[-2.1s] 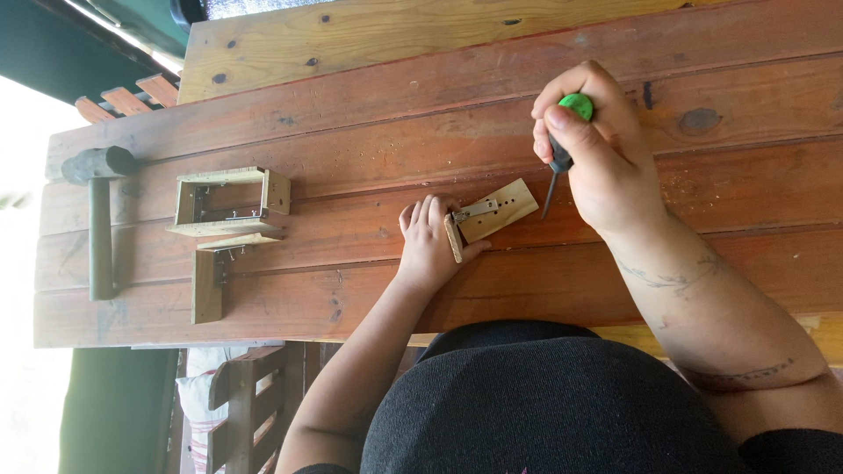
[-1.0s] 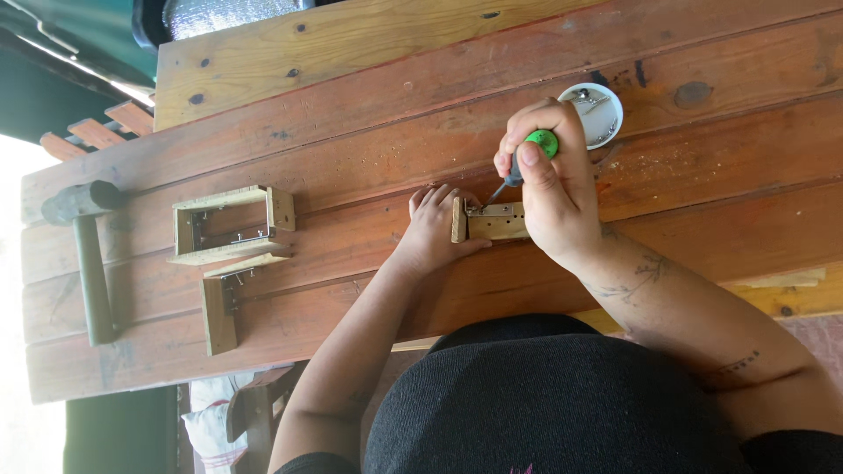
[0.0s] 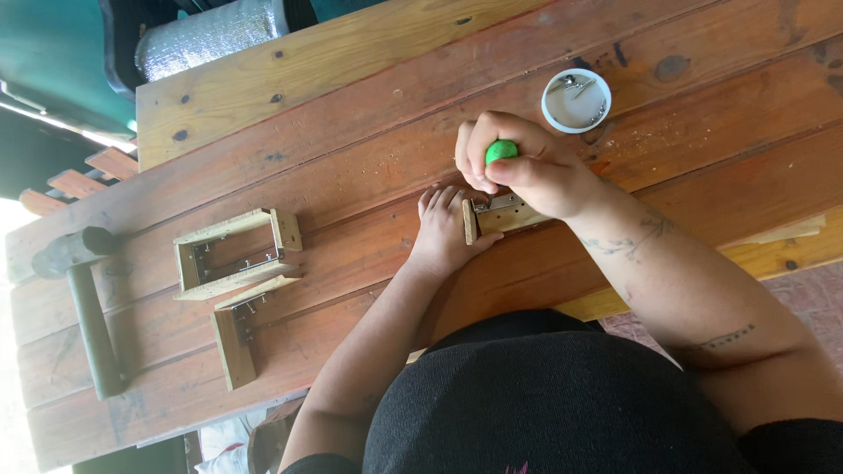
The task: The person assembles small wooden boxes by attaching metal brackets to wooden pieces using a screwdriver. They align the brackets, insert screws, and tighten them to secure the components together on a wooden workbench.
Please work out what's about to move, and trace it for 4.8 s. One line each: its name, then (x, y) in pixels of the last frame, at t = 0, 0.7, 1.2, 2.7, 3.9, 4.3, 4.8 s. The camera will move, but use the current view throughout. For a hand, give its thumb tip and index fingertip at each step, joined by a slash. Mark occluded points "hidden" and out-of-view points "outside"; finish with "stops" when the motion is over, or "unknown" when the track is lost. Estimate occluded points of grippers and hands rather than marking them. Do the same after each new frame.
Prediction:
green and black screwdriver: (499, 158) (527, 154) (521, 155) (501, 168) (519, 133) (520, 159) (524, 149)
right hand: (487, 167)/(482, 179) (521, 106)/(502, 167) (533, 129)/(493, 149) (482, 172)/(462, 189) (538, 84)/(508, 89) (515, 122)/(488, 174) (489, 159)/(491, 168)

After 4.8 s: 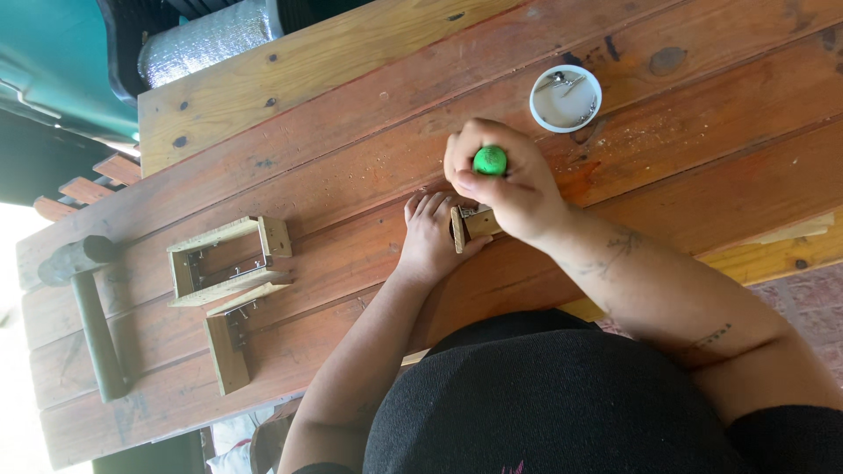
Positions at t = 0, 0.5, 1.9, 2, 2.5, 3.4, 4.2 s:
green and black screwdriver: (489, 163) (480, 150) (480, 165) (480, 173) (478, 149) (490, 149) (476, 156)
wooden plank with many holes: (486, 224) (491, 221) (488, 222) (490, 223) (491, 220) (497, 216) (501, 214)
right hand: (451, 175)/(458, 182) (498, 102)/(468, 113) (492, 124)/(455, 136) (472, 138)/(459, 183) (503, 98)/(466, 114) (497, 103)/(472, 141) (481, 129)/(460, 145)

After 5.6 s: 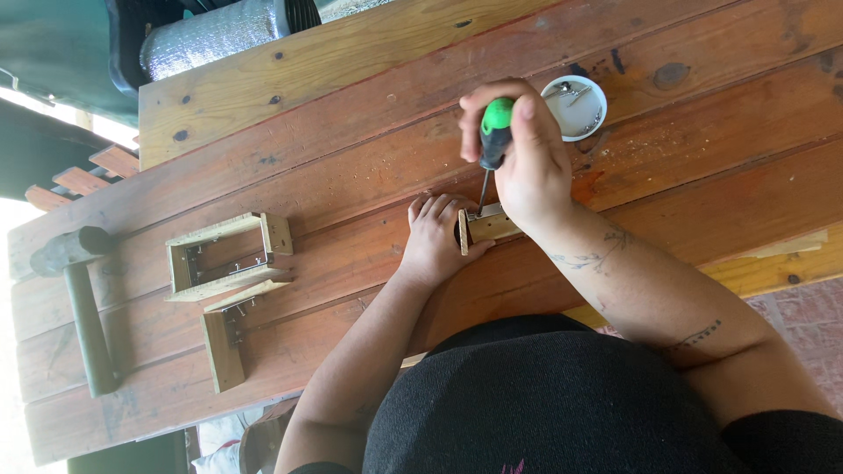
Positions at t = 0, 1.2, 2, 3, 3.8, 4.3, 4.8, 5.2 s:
green and black screwdriver: (491, 150) (490, 167) (501, 165) (566, 184) stops
small metal screw: hidden hidden hidden (478, 216) (477, 215) (478, 215) (477, 214) (490, 200)
right hand: (520, 105)/(470, 114) (501, 155)/(454, 117) (500, 157)/(464, 137) (587, 192)/(594, 187) (478, 216)/(487, 213) (479, 220)/(489, 209) (480, 213)/(487, 210) (491, 199)/(489, 196)

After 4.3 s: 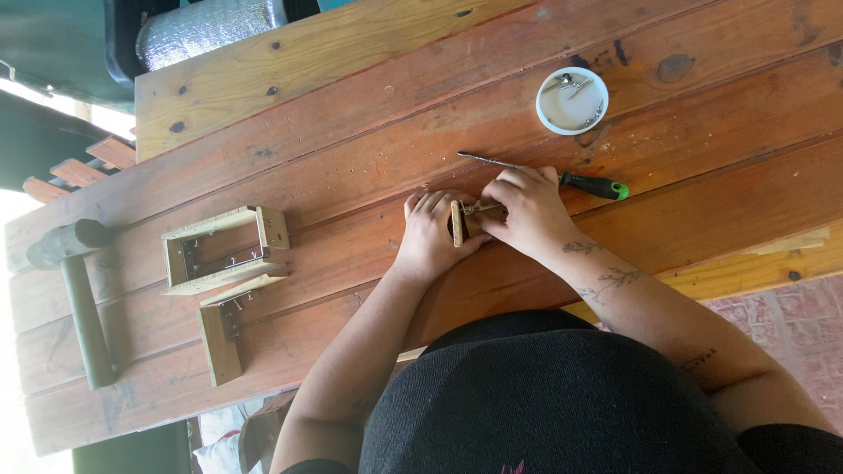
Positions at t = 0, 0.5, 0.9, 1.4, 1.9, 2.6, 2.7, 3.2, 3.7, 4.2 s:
wooden plank with many holes: (481, 220) (480, 220) (488, 216) (509, 211) (515, 208) (558, 199) (593, 182) (698, 115) (686, 125) (686, 125)
wooden piece with metal bracket: (457, 224) (456, 224) (459, 223) (459, 228) (454, 223) (435, 234) (443, 236) (459, 231) (464, 232) (457, 235)
small metal screw: (477, 208) (476, 207) (489, 193) (569, 104) hidden hidden hidden hidden hidden hidden
left hand: (483, 241)/(472, 203) (483, 240)/(472, 202) (482, 243)/(471, 203) (490, 238)/(472, 204) (492, 241)/(475, 199) (490, 238)/(464, 210) (496, 239)/(470, 211) (512, 233)/(485, 208) (515, 234)/(486, 207) (509, 244)/(476, 201)
right hand: (478, 213)/(488, 202) (479, 206)/(486, 202) (491, 192)/(489, 189) (567, 108)/(569, 104) (531, 218)/(520, 186) (566, 227)/(571, 200) (598, 214)/(607, 187) (671, 150)/(711, 134) (603, 204)/(606, 192) (499, 213)/(503, 218)

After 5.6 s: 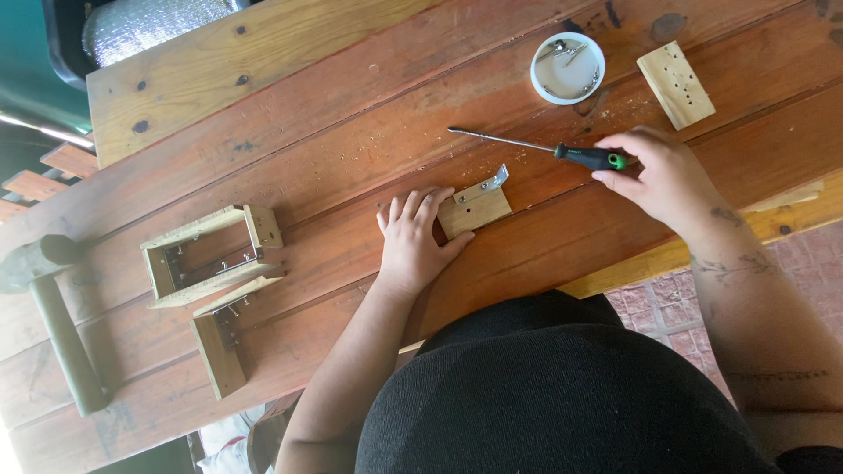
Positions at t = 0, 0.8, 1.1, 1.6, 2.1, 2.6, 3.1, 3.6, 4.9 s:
green and black screwdriver: (557, 151) (540, 124) (540, 128) (528, 136) (521, 134) (514, 130) (515, 107) (503, 116) (509, 124)
right hand: (600, 177)/(601, 147) (580, 86)/(586, 26) (573, 100)/(574, 42) (555, 115)/(545, 67) (547, 118)/(533, 77) (532, 112)/(517, 92) (517, 70)/(497, 98) (512, 57)/(493, 77) (521, 97)/(511, 80)

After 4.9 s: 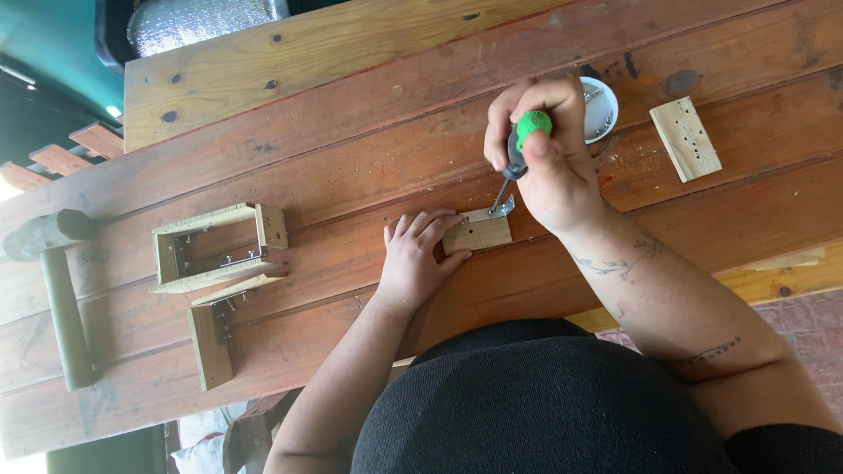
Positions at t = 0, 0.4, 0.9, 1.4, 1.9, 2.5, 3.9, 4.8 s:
green and black screwdriver: (516, 163) (523, 164) (516, 172) (532, 170) (526, 178) (590, 154) (494, 205) (494, 205)
small metal screw: (491, 212) (491, 213) (490, 213) (488, 213) (491, 213) (491, 213) (490, 217) (582, 110)
right hand: (531, 139)/(524, 122) (553, 123)/(502, 143) (553, 122)/(496, 140) (570, 122)/(539, 113) (577, 105)/(504, 156) (628, 128)/(657, 71) (500, 220)/(490, 206) (587, 116)/(594, 112)

